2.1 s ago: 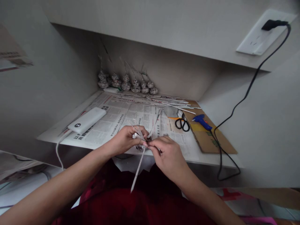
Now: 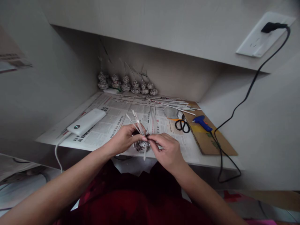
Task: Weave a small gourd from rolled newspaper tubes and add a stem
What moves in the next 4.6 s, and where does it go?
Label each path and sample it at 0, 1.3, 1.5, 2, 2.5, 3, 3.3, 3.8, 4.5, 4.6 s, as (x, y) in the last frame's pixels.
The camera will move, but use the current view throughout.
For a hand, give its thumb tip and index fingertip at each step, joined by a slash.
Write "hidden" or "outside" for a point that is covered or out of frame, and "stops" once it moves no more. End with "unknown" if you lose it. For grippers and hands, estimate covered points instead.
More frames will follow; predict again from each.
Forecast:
woven newspaper gourd with loose tube ends: (142, 142) (142, 143) (142, 142) (138, 133) (137, 137) (142, 138) (142, 139) (143, 138) (141, 136) (140, 135)
black scissors: (182, 124) (182, 124) (182, 124) (181, 122) (180, 132) (167, 167) (166, 162) (165, 161) (161, 160) (161, 163)
left hand: (147, 137)/(145, 136) (147, 137)/(148, 135) (148, 137)/(149, 135) (139, 131)/(139, 130) (140, 133)/(138, 132) (144, 134)/(140, 133) (145, 136)/(141, 134) (146, 137)/(142, 136) (145, 132)/(142, 131) (144, 130)/(141, 129)
right hand: (152, 140)/(147, 139) (154, 148)/(148, 148) (151, 149)/(146, 149) (179, 123)/(185, 125) (180, 132)/(181, 131) (164, 177)/(164, 174) (162, 167)/(162, 171) (164, 161)/(159, 170) (162, 155)/(156, 168) (160, 160)/(155, 171)

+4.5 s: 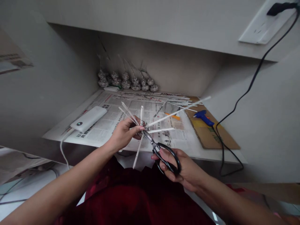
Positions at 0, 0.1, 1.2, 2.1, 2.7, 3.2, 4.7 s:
left hand: (145, 127)/(141, 126) (143, 125)/(140, 124) (143, 126)/(142, 127) (143, 126)/(141, 127) (143, 126)/(142, 126) (143, 125)/(142, 126) (147, 141)/(152, 141)
right hand: (161, 148)/(155, 161) (158, 153)/(154, 164) (156, 156)/(157, 166) (157, 156)/(156, 166) (156, 156)/(155, 164) (161, 154)/(154, 161) (162, 147)/(151, 158)

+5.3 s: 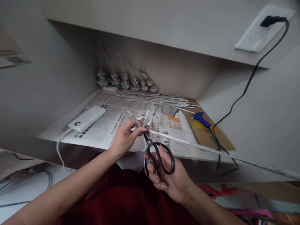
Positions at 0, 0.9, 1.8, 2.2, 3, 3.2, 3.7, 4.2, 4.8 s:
woven newspaper gourd with loose tube ends: (142, 125) (136, 126) (140, 128) (140, 130) (140, 131) stops
black scissors: (155, 151) (175, 138) (182, 125) stops
left hand: (146, 128)/(144, 127) (137, 116)/(135, 116) (144, 119)/(142, 120) (145, 127)/(143, 119) (143, 125)/(140, 120) (143, 126)/(140, 121) (143, 126)/(141, 121) (142, 124)/(141, 121) (141, 125)/(139, 123)
right hand: (160, 145)/(145, 157) (176, 142)/(176, 139) (144, 127)/(144, 126) (146, 124)/(146, 124) (147, 127)/(146, 125) (151, 125)/(147, 121) (149, 124)/(145, 122) (147, 125)/(144, 123) (151, 124)/(148, 126)

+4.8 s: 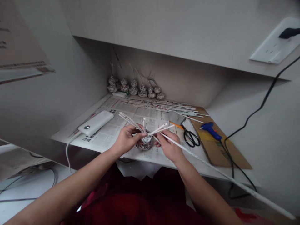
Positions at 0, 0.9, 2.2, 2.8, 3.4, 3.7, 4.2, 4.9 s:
left hand: (147, 134)/(145, 131) (146, 134)/(144, 136) (147, 135)/(146, 136) (149, 136)/(147, 136) (148, 136)/(145, 136) (148, 134)/(143, 134) (149, 134)/(145, 133) (150, 136)/(149, 133)
right hand: (157, 133)/(154, 135) (155, 139)/(151, 137) (154, 136)/(152, 135) (155, 133)/(155, 134) (151, 135)/(151, 137) (153, 135)/(151, 135) (152, 133)/(151, 133) (155, 133)/(155, 132)

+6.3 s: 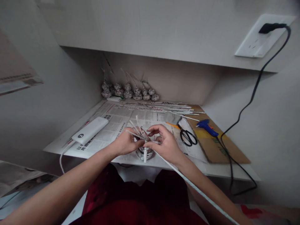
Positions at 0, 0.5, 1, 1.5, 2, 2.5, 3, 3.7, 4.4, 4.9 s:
left hand: (145, 141)/(149, 142) (141, 139)/(144, 141) (145, 141)/(147, 140) (141, 138)/(143, 137) (143, 140)/(143, 139) (140, 145)/(143, 142) (143, 142)/(146, 142) (144, 141)/(145, 139) (146, 144)/(146, 141) (147, 142)/(147, 138)
right hand: (145, 144)/(147, 132) (150, 142)/(149, 140) (157, 141)/(153, 140) (148, 140)/(147, 138) (146, 145)/(145, 146) (145, 148)/(145, 146) (149, 145)/(147, 144) (146, 143)/(147, 144) (150, 140)/(150, 138) (149, 135)/(150, 138)

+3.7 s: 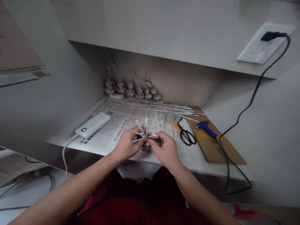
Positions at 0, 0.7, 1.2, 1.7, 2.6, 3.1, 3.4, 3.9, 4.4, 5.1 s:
left hand: (146, 138)/(148, 136) (148, 141)/(148, 137) (150, 139)/(149, 135) (150, 140)/(150, 134) (149, 135)/(148, 135) (151, 138)/(149, 135) (150, 140)/(150, 138) (150, 144)/(151, 141) (149, 146)/(150, 142) (149, 147)/(151, 143)
right hand: (149, 139)/(149, 140) (152, 137)/(152, 135) (151, 132)/(152, 135) (152, 132)/(151, 131) unknown

